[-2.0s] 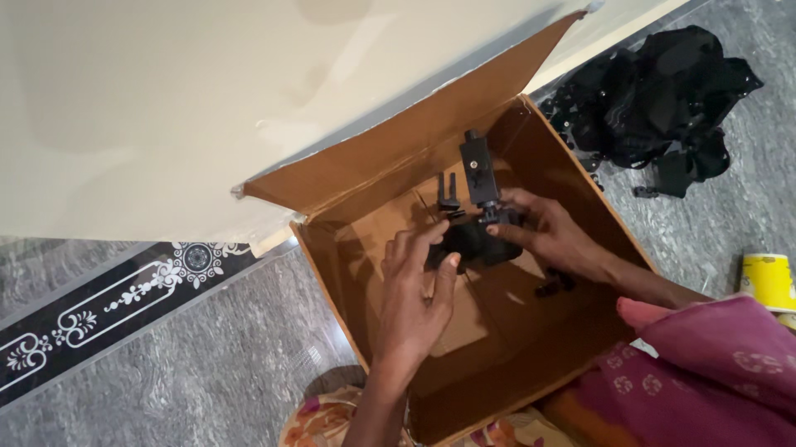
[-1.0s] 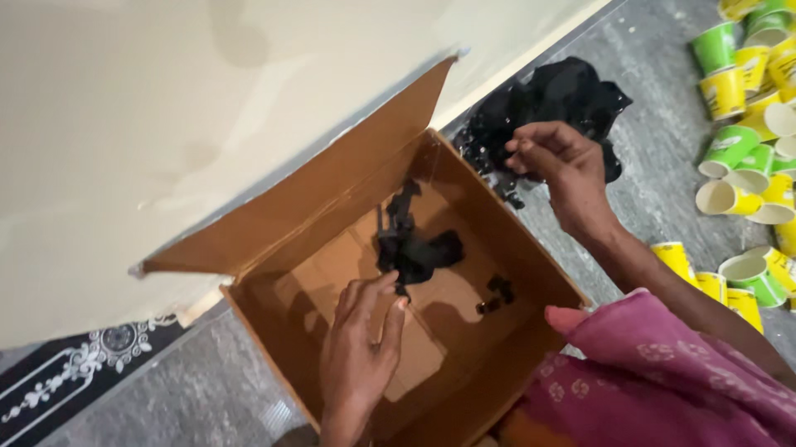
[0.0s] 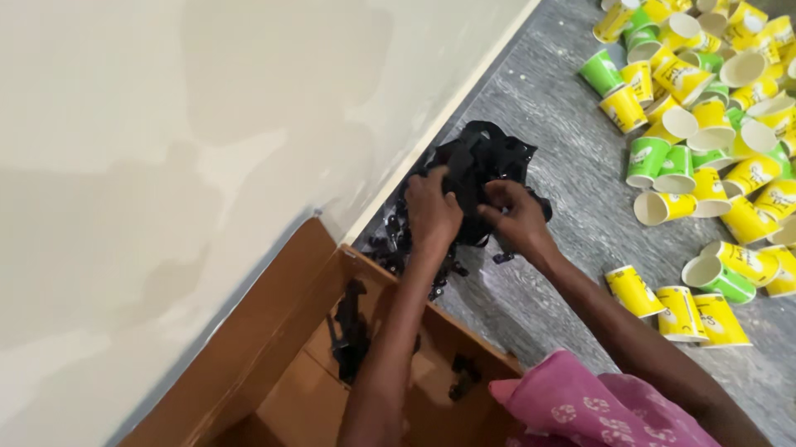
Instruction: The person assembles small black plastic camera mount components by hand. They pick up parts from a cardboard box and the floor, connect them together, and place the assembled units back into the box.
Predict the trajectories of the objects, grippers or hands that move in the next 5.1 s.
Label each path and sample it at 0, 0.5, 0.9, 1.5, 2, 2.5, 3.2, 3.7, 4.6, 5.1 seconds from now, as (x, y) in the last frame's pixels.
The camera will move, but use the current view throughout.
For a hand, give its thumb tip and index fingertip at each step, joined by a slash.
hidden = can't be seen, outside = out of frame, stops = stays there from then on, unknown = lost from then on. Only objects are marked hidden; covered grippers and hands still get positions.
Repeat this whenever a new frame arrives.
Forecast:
black head strap with mounting plate: (468, 174) (478, 201) (498, 199) (332, 361) (332, 386) (347, 405) (345, 407) (353, 411) (348, 380) (331, 421)
left hand: (454, 194)/(446, 169) (479, 186)/(473, 172) (504, 240)/(459, 171) (334, 378)/(351, 362) (320, 418)/(340, 392) outside/(304, 401) outside/(311, 390) outside/(315, 396) (333, 428)/(309, 413) outside/(295, 444)
right hand: (480, 208)/(487, 186) (483, 201)/(489, 186) (519, 167)/(514, 157) (354, 293)/(336, 295) (378, 396)/(356, 382) (379, 381)/(388, 385) (386, 386)/(350, 352) (387, 384)/(365, 381) (382, 341)/(367, 339) (383, 409)/(368, 403)

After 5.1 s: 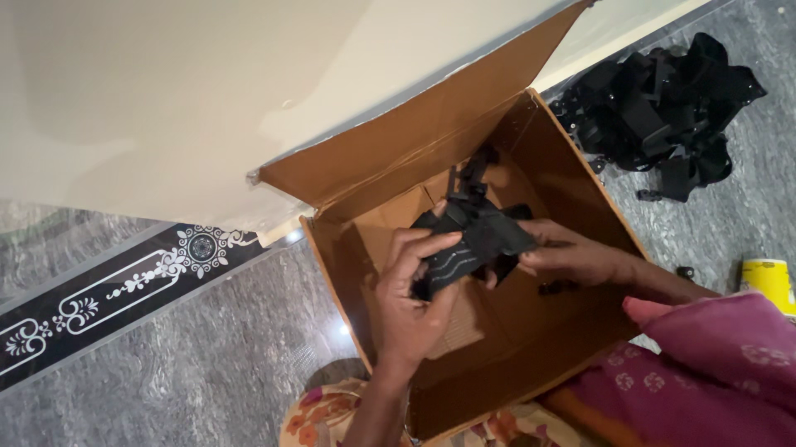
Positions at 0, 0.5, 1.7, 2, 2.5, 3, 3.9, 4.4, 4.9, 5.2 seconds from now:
black head strap with mounting plate: (470, 246) (469, 274) (498, 237) (490, 257) (488, 264) (470, 258) (469, 261) (459, 274) (441, 256) (452, 250)
black phone clamp: hidden hidden hidden hidden hidden (492, 292) (492, 292) (492, 292) (492, 292) (475, 290)
left hand: (456, 274)/(455, 237) (472, 318)/(493, 290) (494, 279)/(457, 233) (502, 286)/(465, 222) (474, 282)/(473, 226) (475, 286)/(477, 232) (480, 285)/(461, 225) (454, 265)/(457, 233) (442, 255)/(432, 223) (444, 267)/(433, 217)
right hand: (522, 262)/(485, 259) (493, 257)/(477, 233) (518, 246)/(526, 214) (518, 275)/(519, 252) (525, 294)/(509, 236) (504, 281)/(498, 241) (508, 289)/(505, 271) (512, 269)/(500, 241) (517, 299)/(482, 280) (505, 309)/(484, 303)

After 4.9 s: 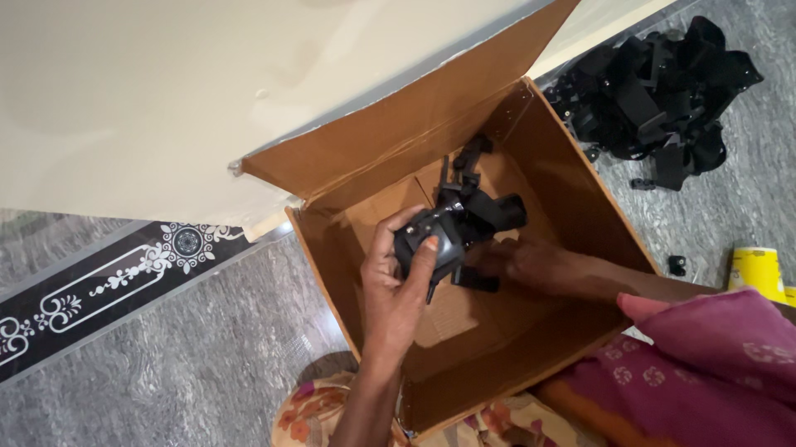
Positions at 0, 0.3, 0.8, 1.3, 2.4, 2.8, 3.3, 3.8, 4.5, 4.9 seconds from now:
black head strap with mounting plate: (432, 245) (443, 239) (457, 261) (458, 272) (474, 275) (478, 277) (480, 294) (476, 285) (449, 251) (448, 256)
black phone clamp: (476, 279) (467, 278) (486, 252) (531, 192) (508, 223) (505, 216) (491, 221) (519, 179) (493, 200) (500, 219)
left hand: (433, 244)/(422, 212) (435, 256)/(424, 205) (446, 249)/(450, 228) (472, 261)/(470, 234) (483, 291)/(479, 223) (480, 288)/(483, 250) (479, 289)/(480, 264) (470, 277)/(477, 244) (454, 249)/(452, 217) (457, 250)/(458, 221)
right hand: (509, 286)/(475, 268) (498, 297)/(476, 291) (498, 285)/(488, 278) (569, 181)/(545, 189) (520, 218)/(496, 194) (513, 230)/(499, 171) (502, 239)/(481, 191) (531, 189)/(517, 156) (516, 207)/(514, 153) (523, 195)/(505, 169)

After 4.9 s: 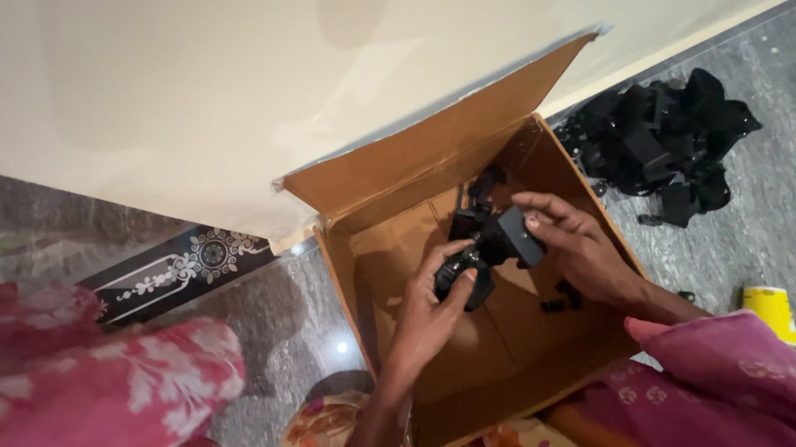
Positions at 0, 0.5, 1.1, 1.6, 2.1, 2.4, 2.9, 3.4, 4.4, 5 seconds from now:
black head strap with mounting plate: (463, 278) (456, 270) (457, 265) (456, 269) (450, 268) (451, 270) (441, 259) (447, 263) (457, 278) (466, 281)
black phone clamp: (519, 237) (503, 237) (520, 268) (519, 259) (519, 255) (517, 258) (528, 267) (530, 272) (528, 286) (520, 285)
left hand: (471, 273)/(472, 246) (466, 266)/(467, 237) (469, 267)/(471, 239) (472, 270)/(472, 242) (472, 273)/(478, 241) (475, 273)/(480, 242) (472, 272)/(482, 240) (474, 274)/(482, 233) (494, 284)/(482, 267) (505, 307)/(491, 252)
right hand: (532, 224)/(515, 200) (521, 256)/(511, 217) (526, 257)/(509, 246) (523, 277)/(503, 240) (532, 264)/(514, 237) (535, 263)/(517, 243) (538, 259)/(514, 241) (531, 257)/(508, 239) (527, 270)/(505, 253) (540, 262)/(503, 236)

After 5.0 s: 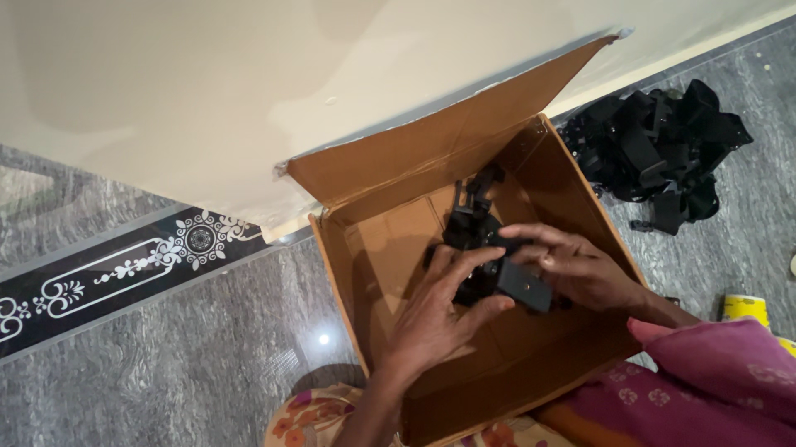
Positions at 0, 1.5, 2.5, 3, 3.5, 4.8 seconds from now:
black head strap with mounting plate: (470, 278) (463, 277) (465, 300) (477, 311) (485, 314) (479, 299)
black phone clamp: (522, 286) (462, 239) (481, 256) (504, 255) (490, 249) (542, 239)
left hand: (509, 307)/(497, 250) (422, 250)/(459, 234) (437, 246)/(467, 250) (466, 261)/(480, 265) (467, 264)/(499, 301) (502, 297)/(492, 262)
right hand: (543, 263)/(506, 235) (542, 238)/(512, 228) (525, 279)/(498, 236) (500, 278)/(484, 253) (501, 273)/(491, 249) (528, 257)/(519, 243)

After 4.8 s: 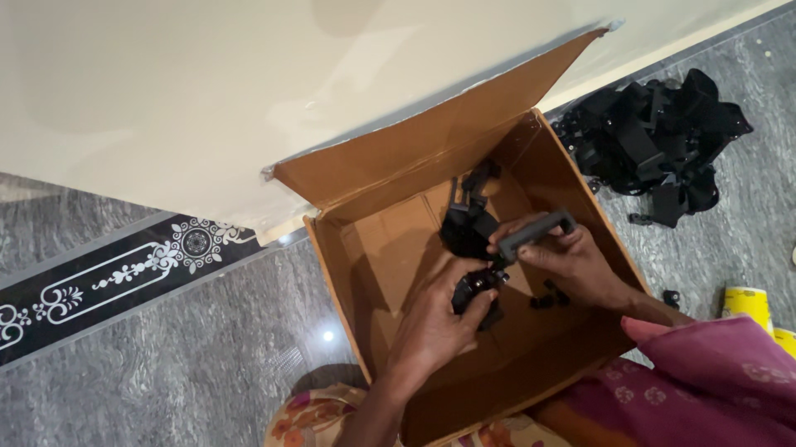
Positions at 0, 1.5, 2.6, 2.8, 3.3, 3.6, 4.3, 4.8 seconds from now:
black head strap with mounting plate: (476, 296) (422, 230) stops
black phone clamp: (535, 235) (496, 259) (497, 245) (494, 247) (486, 252) (487, 256) (490, 265) (499, 275)
small black screw adapter: hidden hidden hidden hidden hidden (675, 194) (511, 265) (519, 281)
left hand: (494, 295)/(484, 260) (471, 278)/(483, 252) (486, 238)/(484, 215) (498, 249)/(496, 232) (503, 251)/(498, 233) (507, 257)/(501, 240) (516, 268)/(516, 243) (517, 281)/(517, 264)
right hand: (521, 253)/(512, 239) (695, 181)/(688, 173) (632, 315)/(628, 308) (628, 311)/(625, 305) (636, 306)/(635, 300) (667, 208)/(683, 190) (534, 274)/(527, 255) (536, 284)/(527, 267)

